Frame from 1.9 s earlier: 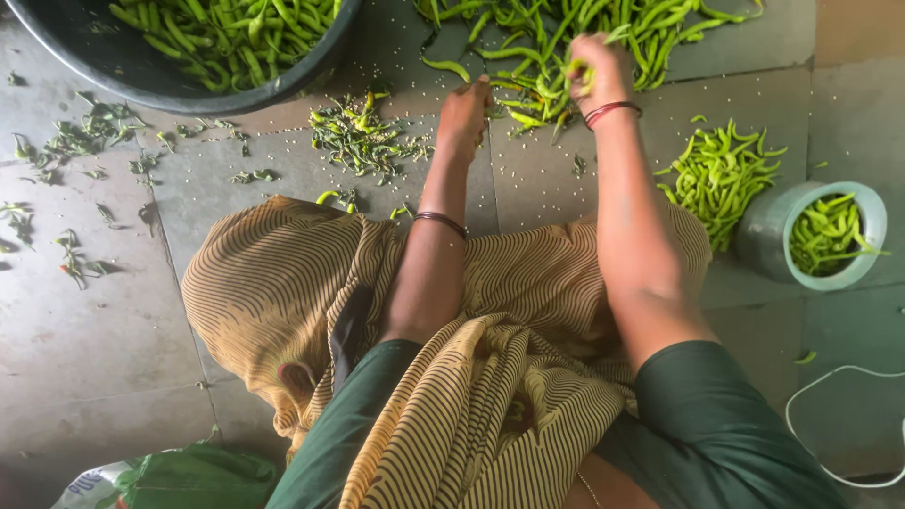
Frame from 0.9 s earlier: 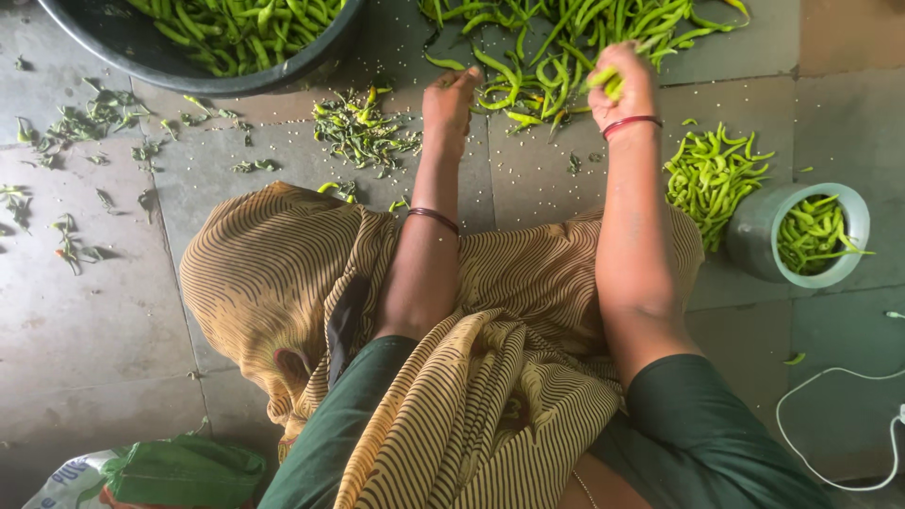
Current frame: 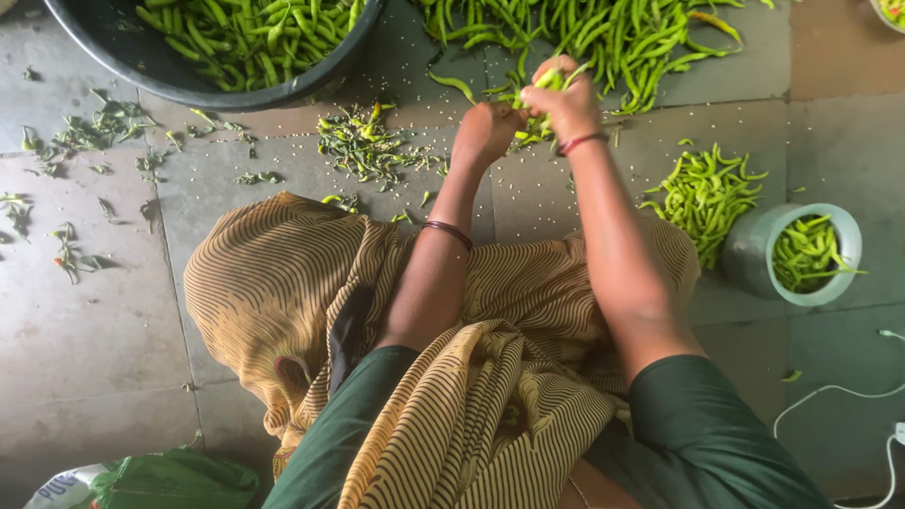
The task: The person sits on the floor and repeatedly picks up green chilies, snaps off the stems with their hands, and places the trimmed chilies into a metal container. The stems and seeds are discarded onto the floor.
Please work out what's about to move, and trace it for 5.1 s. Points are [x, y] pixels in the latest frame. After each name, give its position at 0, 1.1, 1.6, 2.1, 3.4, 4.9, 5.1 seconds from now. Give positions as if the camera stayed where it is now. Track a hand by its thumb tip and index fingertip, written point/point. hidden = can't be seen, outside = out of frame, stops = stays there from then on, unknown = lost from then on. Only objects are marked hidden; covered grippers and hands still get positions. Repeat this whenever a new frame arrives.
bunch of green chilies: [549, 85] [577, 79] [560, 105] [577, 93] [525, 123] [538, 100] [553, 116]
left hand: [526, 113]/[516, 125] [492, 108]/[499, 114] [518, 124]/[520, 107] [473, 99]/[476, 108] [497, 128]/[498, 136] [515, 118]/[511, 115] [518, 124]/[514, 117]
right hand: [527, 91]/[536, 79] [549, 79]/[555, 80] [547, 91]/[547, 96] [570, 78]/[579, 75] [509, 126]/[512, 116] [534, 97]/[540, 82] [546, 102]/[547, 96]

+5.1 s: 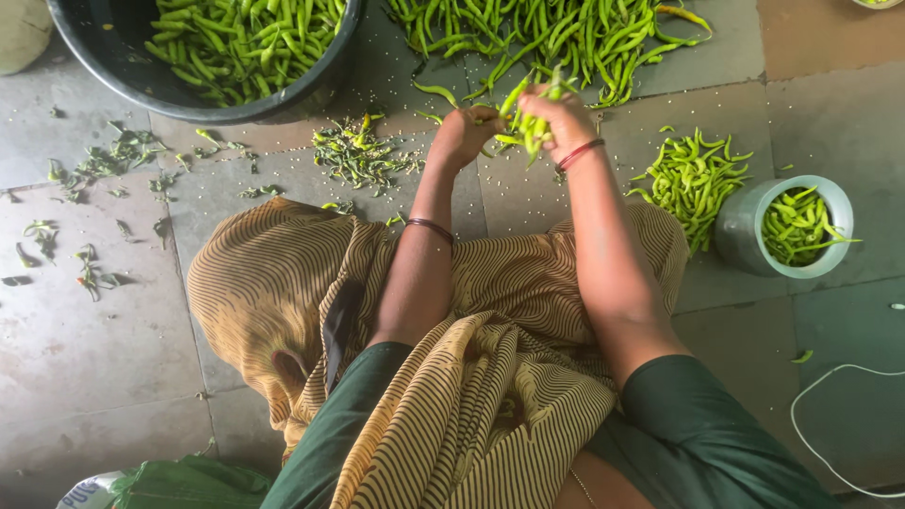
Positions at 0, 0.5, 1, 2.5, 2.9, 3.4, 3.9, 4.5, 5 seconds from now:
bunch of green chilies: [533, 113] [545, 114] [515, 50] hidden hidden hidden hidden hidden hidden
bunch of green chilies: hidden hidden hidden hidden [545, 94] [570, 72] [548, 88] [563, 83] [556, 82]
left hand: [502, 124]/[498, 117] [493, 94]/[501, 102] [448, 76]/[459, 77] [507, 108]/[509, 101] [513, 114]/[509, 120] [493, 100]/[502, 101] [514, 102]/[514, 114] [493, 91]/[496, 110] [486, 69]/[488, 95]
right hand: [525, 100]/[527, 94] [526, 112]/[525, 102] [504, 41]/[507, 32] [537, 97]/[534, 97] [526, 101]/[532, 93] [586, 65]/[577, 47] [543, 90]/[548, 78] [538, 85]/[550, 80] [536, 93]/[540, 87]

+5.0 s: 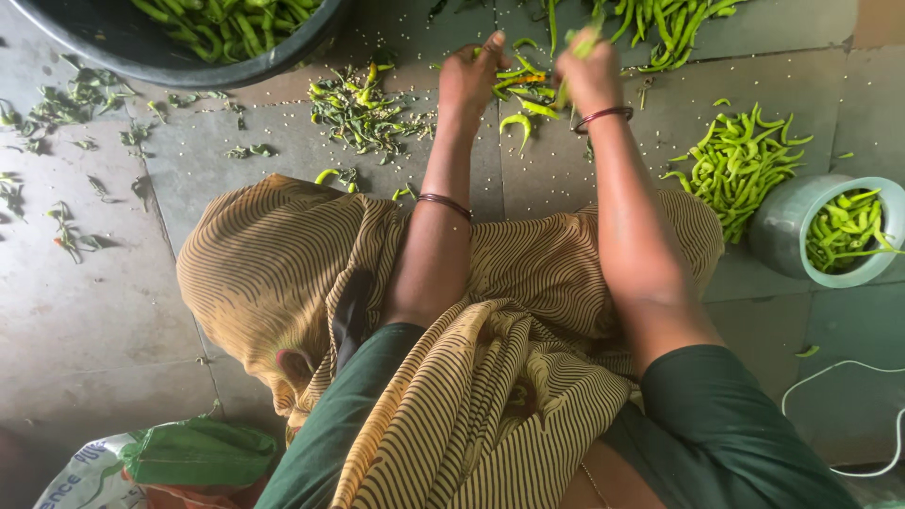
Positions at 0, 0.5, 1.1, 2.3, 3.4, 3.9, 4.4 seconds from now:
handful of small green chilies: hidden hidden hidden hidden hidden [527, 99] [709, 179]
left hand: [503, 33]/[503, 63] [520, 78]/[513, 83] [495, 63]/[498, 73] [504, 54]/[498, 67] [524, 97]/[527, 103] [546, 75]/[546, 86] [736, 167]/[692, 149]
right hand: [557, 63]/[561, 56] [550, 66]/[554, 54] [552, 53]/[558, 51] outside [531, 81]/[532, 84] [548, 71]/[553, 63] [519, 75]/[522, 76]

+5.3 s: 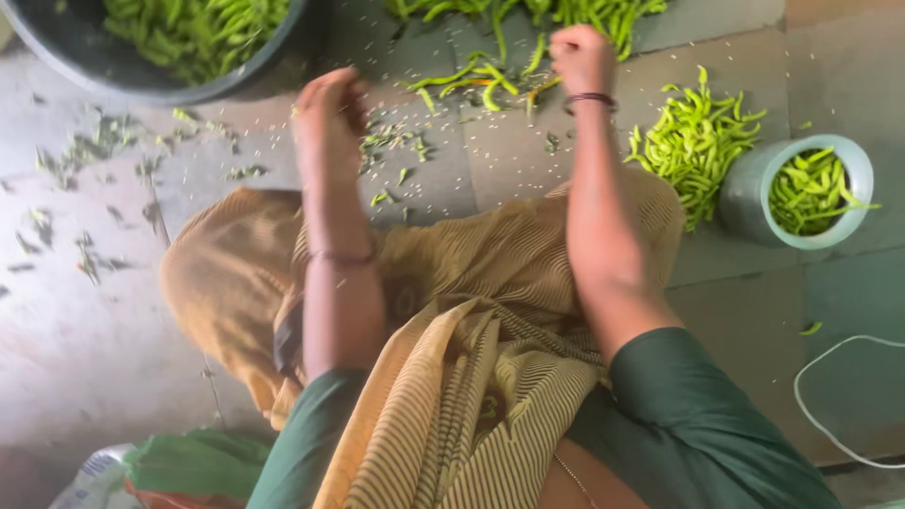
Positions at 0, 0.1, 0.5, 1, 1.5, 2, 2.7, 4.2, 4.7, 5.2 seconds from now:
bunch of green chilies: hidden hidden hidden hidden [544, 29] [525, 69] [579, 13] [487, 81] outside [507, 50]
left hand: [339, 75]/[348, 73] [373, 64]/[379, 67] [452, 65]/[462, 65] [469, 77]/[474, 79] [420, 71]/[432, 80] [436, 64]/[435, 63] [430, 60]/[431, 60] [437, 84]/[447, 84] [417, 49]/[420, 43] [488, 86]/[490, 90]
right hand: [557, 48]/[553, 45] [560, 57]/[556, 54] [527, 58]/[528, 44] [492, 79]/[494, 61] [547, 17]/[554, 16] [514, 81]/[514, 79] [570, 30]/[574, 22] [468, 64]/[479, 82] [522, 0]/outside [472, 64]/[479, 54]

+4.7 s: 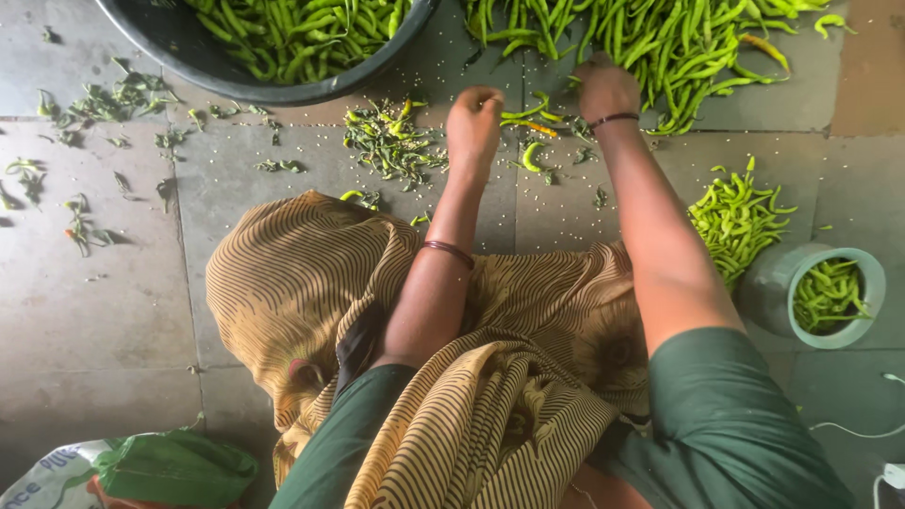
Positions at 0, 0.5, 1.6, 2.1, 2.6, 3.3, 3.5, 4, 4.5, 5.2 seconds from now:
bunch of green chilies: [580, 79] [583, 124] [539, 101] [562, 120] [382, 19] hidden hidden hidden hidden hidden
left hand: [495, 101]/[495, 96] [544, 148]/[541, 151] [495, 94]/[496, 87] [508, 118]/[515, 126] [515, 102]/[515, 110] [513, 101]/[512, 103] [522, 116]/[520, 123] [518, 110]/[508, 132] [526, 122]/[521, 128] [523, 118]/[514, 133]
right hand: [583, 81]/[576, 69] [552, 129]/[559, 122] [524, 103]/[524, 94] [552, 109]/[554, 101] outside [555, 153]/[566, 142] [546, 144]/[548, 139] [533, 168]/[542, 166] [520, 161]/[517, 156] [552, 140]/[559, 124]

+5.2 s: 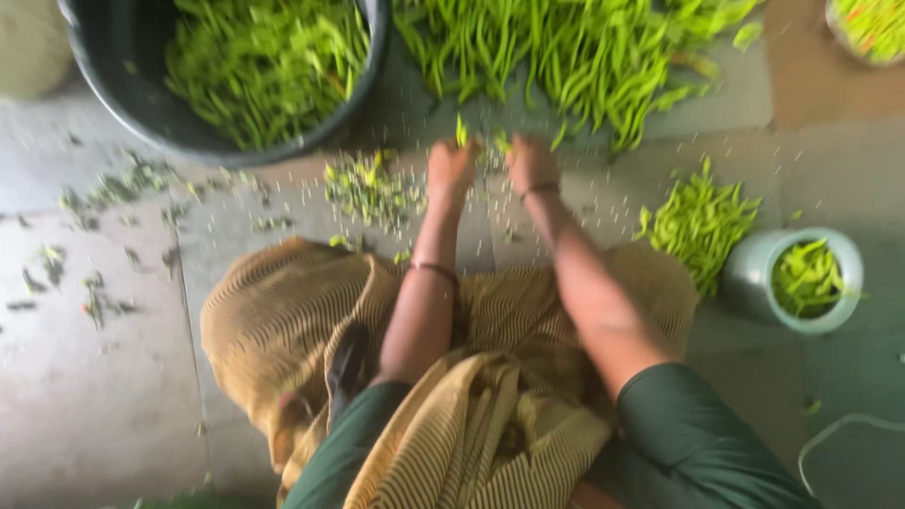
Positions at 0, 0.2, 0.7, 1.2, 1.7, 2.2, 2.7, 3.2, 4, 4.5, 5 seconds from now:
handful of small green chilies: [461, 136] [466, 143] [453, 131] [418, 124] [461, 126] [457, 127] [428, 120] [459, 120] [479, 124] [515, 148] [685, 236]
left hand: [476, 137]/[471, 152] [477, 147]/[471, 157] [463, 134]/[461, 141] [434, 120]/[434, 134] [481, 126]/[477, 134] [465, 118]/[464, 135] [433, 110]/[439, 126] [473, 113]/[477, 124] [494, 123]/[494, 134] [536, 140]/[533, 136] [710, 191]/[675, 186]
right hand: [513, 154]/[517, 139] [501, 152]/[505, 149] [524, 133]/[523, 128] [481, 132]/[485, 128] [494, 132]/[491, 126] [481, 143]/[483, 145] [603, 145]/[607, 140] [535, 145]/[540, 139] [472, 222]/[468, 217] [450, 205]/[448, 198] [450, 206]/[448, 198]

